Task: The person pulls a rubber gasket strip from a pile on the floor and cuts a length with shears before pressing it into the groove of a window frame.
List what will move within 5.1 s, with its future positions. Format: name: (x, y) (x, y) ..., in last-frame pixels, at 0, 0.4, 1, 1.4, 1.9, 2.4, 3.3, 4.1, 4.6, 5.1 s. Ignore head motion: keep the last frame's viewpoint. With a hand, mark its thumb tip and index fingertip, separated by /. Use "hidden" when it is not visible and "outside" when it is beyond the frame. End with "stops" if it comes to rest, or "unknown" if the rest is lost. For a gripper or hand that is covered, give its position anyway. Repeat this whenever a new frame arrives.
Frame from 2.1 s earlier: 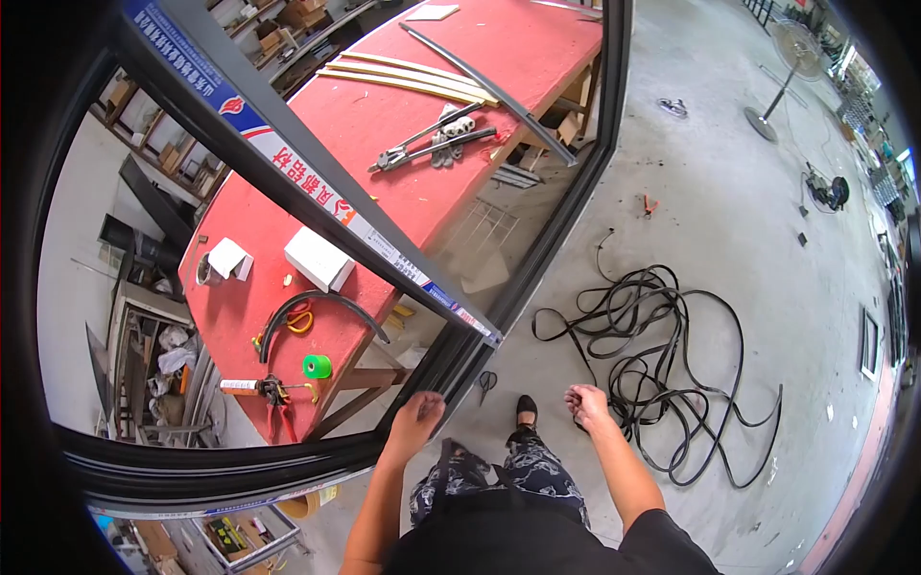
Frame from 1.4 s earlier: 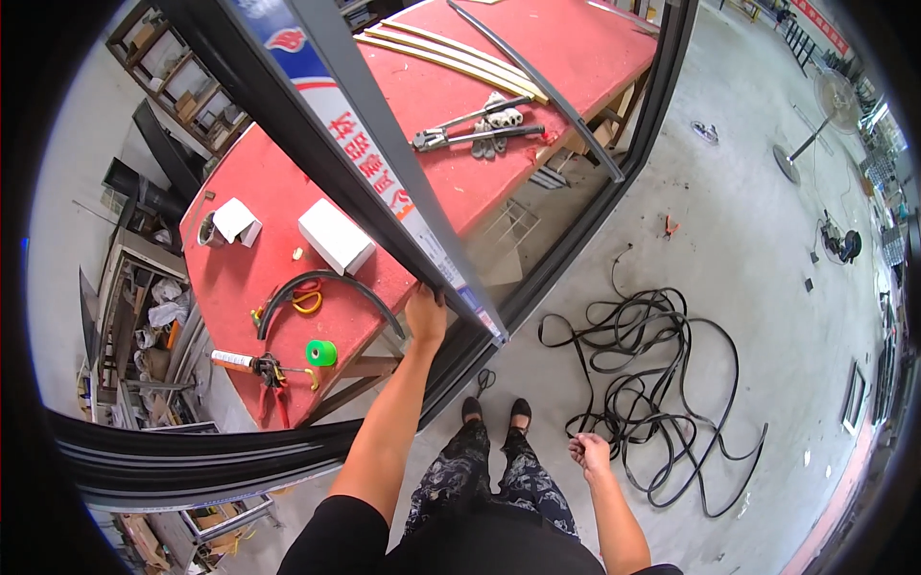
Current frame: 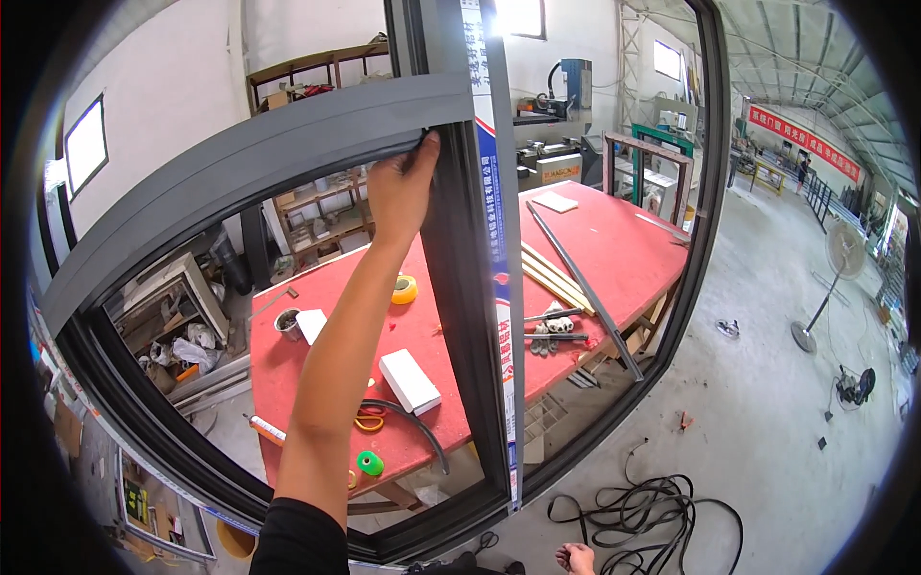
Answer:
long black rubber gasket strip: (648, 520) (648, 520) (648, 520) (648, 520) (648, 520) (648, 520) (647, 492) (657, 505) (686, 539) (688, 562)
left hand: (433, 137)/(427, 164) (393, 186)/(386, 181) (481, 520)/(479, 518) (480, 513)/(479, 515) (525, 521)/(517, 519) (535, 549)/(523, 547) (435, 564)/outside (512, 543)/(511, 555) (588, 524)/(587, 530) (476, 544)/(497, 533)
right hand: (566, 542)/(563, 544) (556, 561)/(553, 563) outside outside outside outside (609, 524)/(608, 524) (603, 541)/(605, 540) (587, 565)/(591, 561) outside

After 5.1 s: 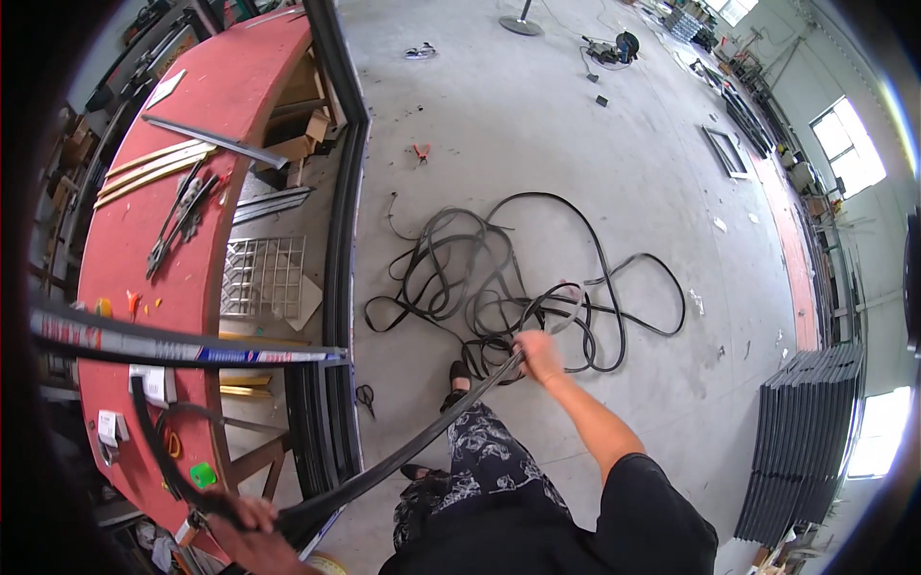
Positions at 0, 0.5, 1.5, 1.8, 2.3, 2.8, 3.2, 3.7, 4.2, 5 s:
long black rubber gasket strip: (497, 309) (315, 549) (361, 314) (347, 318) (362, 326) (340, 341) (342, 346) (439, 296) (402, 272) (402, 286)
right hand: (517, 352)/(519, 345) (155, 534)/(155, 536) (338, 379)/(346, 360) (299, 384)/(308, 371) (316, 381)/(324, 370) (321, 386)/(326, 374) (308, 389)/(307, 377) (322, 422)/(316, 411) (338, 402)/(343, 399) (324, 376)/(328, 369)

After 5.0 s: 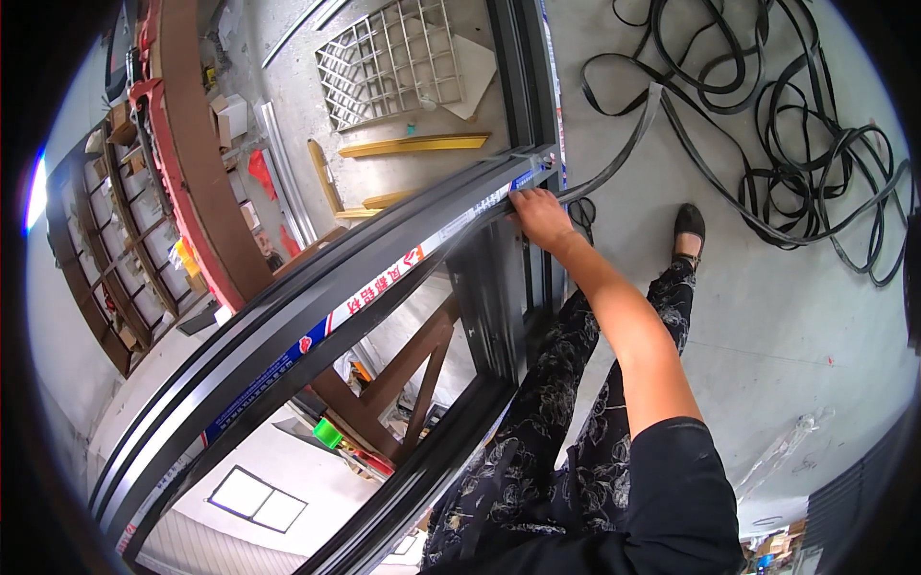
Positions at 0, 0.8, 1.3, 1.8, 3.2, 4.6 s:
long black rubber gasket strip: (755, 122) (794, 157) hidden hidden (478, 522) (750, 404)
shears with yellow and orange handles: (290, 385) (290, 385) (290, 385) (290, 385) (290, 385) outside
right hand: (508, 218)/(515, 201) (505, 232)/(520, 220) (643, 309)/(667, 301) unknown

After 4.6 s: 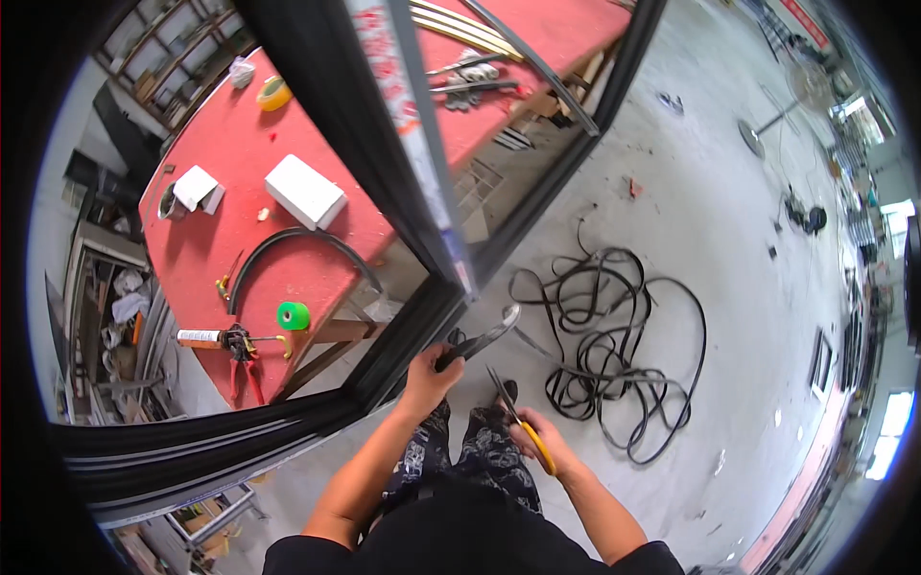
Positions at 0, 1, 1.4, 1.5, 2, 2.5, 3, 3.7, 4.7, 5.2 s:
long black rubber gasket strip: (602, 342) (639, 362) (649, 365) (647, 367) (642, 369) (620, 340) (577, 346) (630, 329) (661, 408) (670, 418)
cut length of black rubber gasket: hidden hidden hidden hidden hidden (506, 391) (505, 405) (556, 357) (691, 298) (729, 319)
shears with yellow and orange handles: (522, 424) (590, 435) (595, 408) (582, 402) (564, 396) (537, 406) (524, 382) (636, 372) (755, 352) (778, 368)
left hand: (461, 359)/(458, 360) (553, 406)/(550, 401) (588, 380)/(587, 357) (598, 384)/(601, 359) (578, 393)/(574, 360) (481, 359)/(482, 362) (428, 394)/(433, 404) (559, 368)/(557, 363) (692, 318)/(711, 274) (705, 331)/(727, 291)
right hand: (510, 425)/(507, 416) (571, 438)/(574, 430) (574, 418)/(593, 381) (561, 409)/(590, 374) (541, 394)/(567, 367) (527, 396)/(535, 394) (527, 379)/(534, 383) (635, 382)/(646, 366) (733, 326)/(780, 313) (755, 340)/(801, 332)

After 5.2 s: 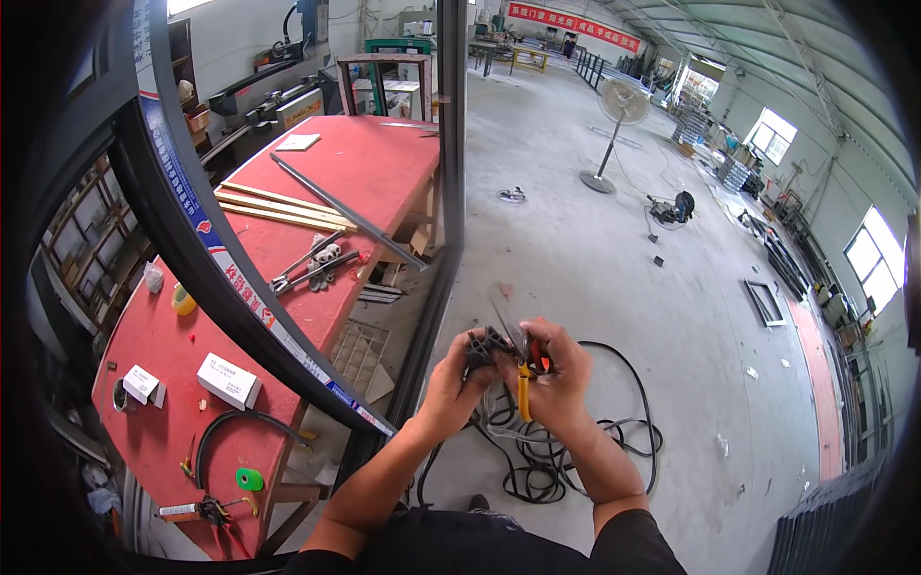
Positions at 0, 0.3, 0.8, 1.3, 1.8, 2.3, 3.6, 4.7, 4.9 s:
long black rubber gasket strip: (554, 443) (554, 441) (573, 426) (572, 425) (567, 419) (576, 433) (567, 437) (568, 431) (559, 436)
cut length of black rubber gasket: (479, 352) (480, 340) (518, 304) (485, 302) (516, 362) (554, 414) (286, 300) (467, 400) (477, 392)
shears with yellow and orange handles: (522, 359) (540, 353) (513, 411) (527, 421) (644, 429) (578, 412) (466, 388) (628, 398) (633, 389)
left hand: (487, 369)/(483, 336) (483, 346)/(483, 325) (546, 95)/(554, 125) (394, 2)/(422, 21) (306, 293)/(326, 297) (546, 423)/(555, 380) (190, 267)/(183, 221) (304, 407)/(290, 401) (376, 425)/(362, 407)
right hand: (497, 354)/(523, 327) (500, 353)/(532, 316) (477, 405)/(501, 377) (508, 416)/(532, 398) (624, 422)/(642, 403) (580, 414)/(580, 394) (430, 387)/(444, 342) (597, 398)/(616, 362) (614, 382)/(629, 347)

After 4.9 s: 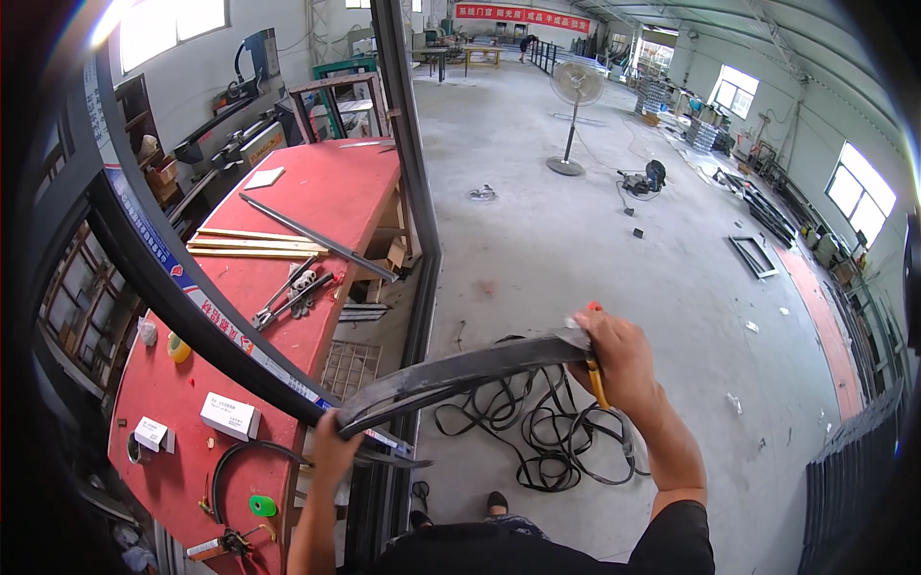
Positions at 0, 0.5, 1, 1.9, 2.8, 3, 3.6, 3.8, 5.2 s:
long black rubber gasket strip: (544, 420) (563, 442) (567, 408) (557, 394) (580, 396) (585, 398) (603, 398) stops
cut length of black rubber gasket: (446, 385) (506, 403) (522, 390) (457, 422) (490, 495) (495, 492) (502, 483) (501, 473) (553, 461)
shears with yellow and orange handles: (591, 359) (517, 382) (573, 405) (530, 431) (562, 427) (579, 467) (542, 470) (541, 472) (578, 491)
left hand: (367, 432)/(351, 417) (512, 410)/(508, 382) (501, 399)/(499, 379) (427, 430)/(424, 409) (500, 458)/(494, 450) (502, 442)/(495, 439) (510, 446)/(502, 442) (510, 446)/(499, 436) (559, 473)/(577, 425)
right hand: (572, 356)/(576, 318) (526, 389)/(521, 361) (551, 407)/(563, 378) (517, 433)/(518, 406) (546, 441)/(555, 411) (559, 464)/(561, 452) (533, 462)/(525, 460) (531, 467)/(525, 462) (564, 493)/(568, 487)

